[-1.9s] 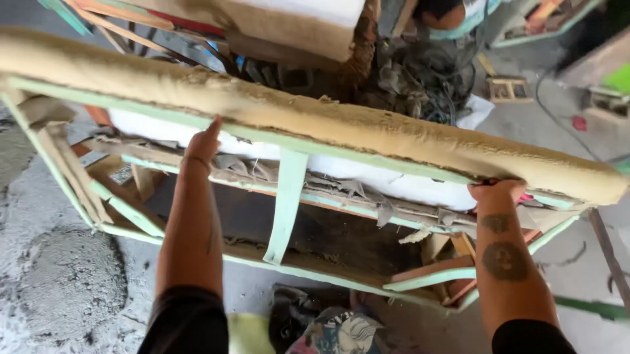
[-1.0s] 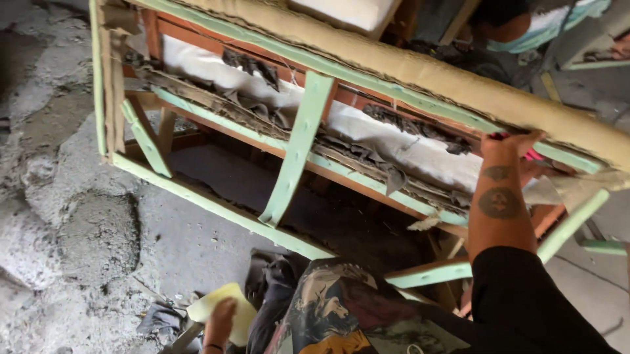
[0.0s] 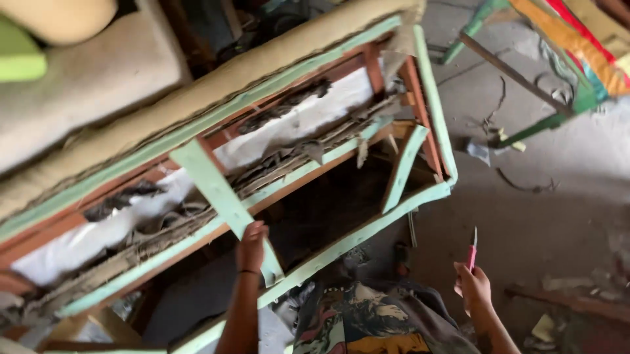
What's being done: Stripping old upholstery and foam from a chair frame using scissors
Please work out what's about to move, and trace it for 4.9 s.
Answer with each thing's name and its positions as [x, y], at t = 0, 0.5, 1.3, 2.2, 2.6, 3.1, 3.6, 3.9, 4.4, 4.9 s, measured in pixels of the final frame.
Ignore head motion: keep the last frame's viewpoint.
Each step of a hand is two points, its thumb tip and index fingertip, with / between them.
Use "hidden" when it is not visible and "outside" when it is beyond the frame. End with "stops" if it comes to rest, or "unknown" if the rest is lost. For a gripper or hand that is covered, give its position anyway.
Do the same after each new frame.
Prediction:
pink-handled cutting pliers: [472, 254] [537, 224] [500, 93] [421, 37] [424, 35] [419, 40] [416, 41] [415, 45] [421, 37] [429, 21]
left hand: [264, 229]/[263, 224] [575, 239]/[542, 223] [513, 95]/[504, 80] [437, 41]/[425, 33] [433, 34]/[436, 34] [428, 37]/[427, 49] [426, 33]/[430, 44] [425, 40]/[424, 52] [426, 27]/[430, 43] [429, 20]/[429, 14]
right hand: [455, 263]/[460, 268] [538, 254]/[535, 230] [587, 219]/[579, 205] outside outside outside [384, 3]/[388, 1] stops

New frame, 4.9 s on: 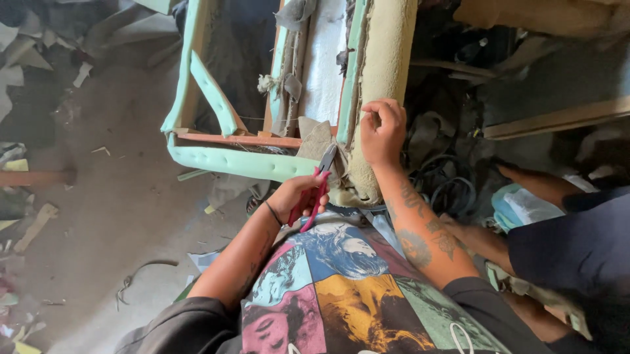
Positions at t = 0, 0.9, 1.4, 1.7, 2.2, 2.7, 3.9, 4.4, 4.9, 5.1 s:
pink-handled cutting pliers: [320, 179] [312, 158] [299, 162] [248, 190] [262, 165] [268, 160] [271, 154] [264, 156] [274, 157] [276, 158]
left hand: [322, 177]/[330, 188] [302, 169]/[298, 160] [297, 185]/[307, 167] [256, 211]/[258, 185] [267, 171]/[257, 165] [274, 169]/[269, 173] [275, 161]/[262, 155] [266, 173]/[266, 166] [279, 163]/[268, 150] [279, 165]/[269, 152]
right hand: [370, 113]/[366, 111] [372, 116]/[370, 115] [372, 113]/[368, 112] [371, 112]/[368, 112] [360, 92]/[361, 88] stops

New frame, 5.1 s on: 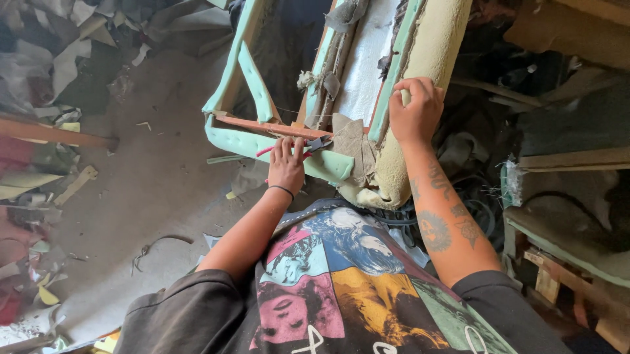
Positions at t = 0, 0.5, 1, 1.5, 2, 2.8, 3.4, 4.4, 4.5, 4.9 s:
pink-handled cutting pliers: [305, 148] [305, 144] [309, 148] [300, 145] [285, 151] [291, 154] [283, 148] stops
left hand: [307, 156]/[300, 141] [310, 153]/[300, 141] [313, 155]/[302, 144] [300, 157]/[296, 157] [286, 155]/[278, 154] [293, 166]/[299, 156] [282, 152]/[275, 150] stops

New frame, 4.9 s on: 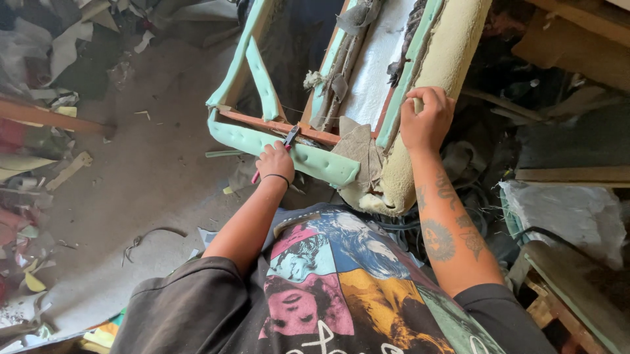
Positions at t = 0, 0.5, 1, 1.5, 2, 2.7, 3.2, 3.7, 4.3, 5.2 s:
pink-handled cutting pliers: [285, 146] [269, 150] [273, 148] [278, 140] [259, 141] [260, 139] [265, 136] [260, 131] [223, 120] [245, 136]
left hand: [284, 148]/[279, 150] [274, 156]/[276, 153] [275, 149]/[267, 152] [276, 145]/[271, 152] [256, 156]/[259, 150] [256, 146]/[255, 137] [268, 138]/[259, 136] [248, 139]/[251, 139] [229, 128]/[234, 124] [236, 149]/[243, 132]

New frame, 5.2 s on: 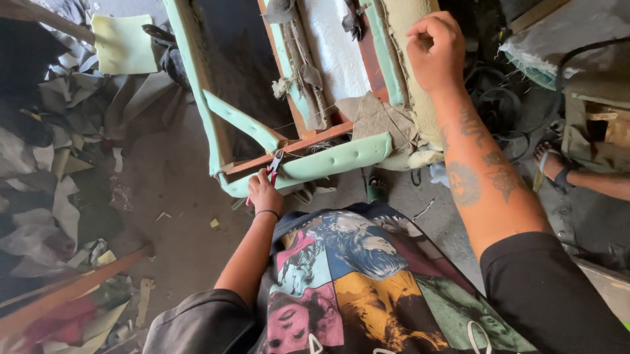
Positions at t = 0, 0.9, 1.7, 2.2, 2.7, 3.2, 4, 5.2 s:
pink-handled cutting pliers: [271, 172] [217, 197] [267, 176] [270, 168] [270, 183] [231, 198] [248, 162] [244, 156]
left hand: [272, 189]/[267, 170] [235, 198]/[227, 195] [266, 188]/[261, 179] [270, 180]/[269, 181] [274, 194]/[276, 189] [245, 213]/[237, 206] [250, 174]/[247, 163] [240, 171]/[235, 164]

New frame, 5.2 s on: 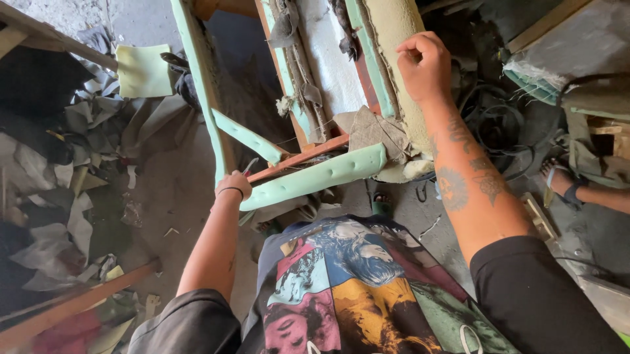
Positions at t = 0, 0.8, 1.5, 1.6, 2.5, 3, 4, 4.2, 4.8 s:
pink-handled cutting pliers: [247, 172] [267, 167] [265, 174] [264, 174] [259, 200] [268, 184] [259, 193] [261, 192] [252, 196]
left hand: [242, 186]/[239, 179] [262, 189]/[262, 187] [268, 182]/[265, 187] [274, 194]/[260, 190] [259, 213]/[254, 201] [269, 196]/[269, 197] [259, 198]/[254, 196] [261, 192]/[258, 197] [257, 206]/[255, 206]

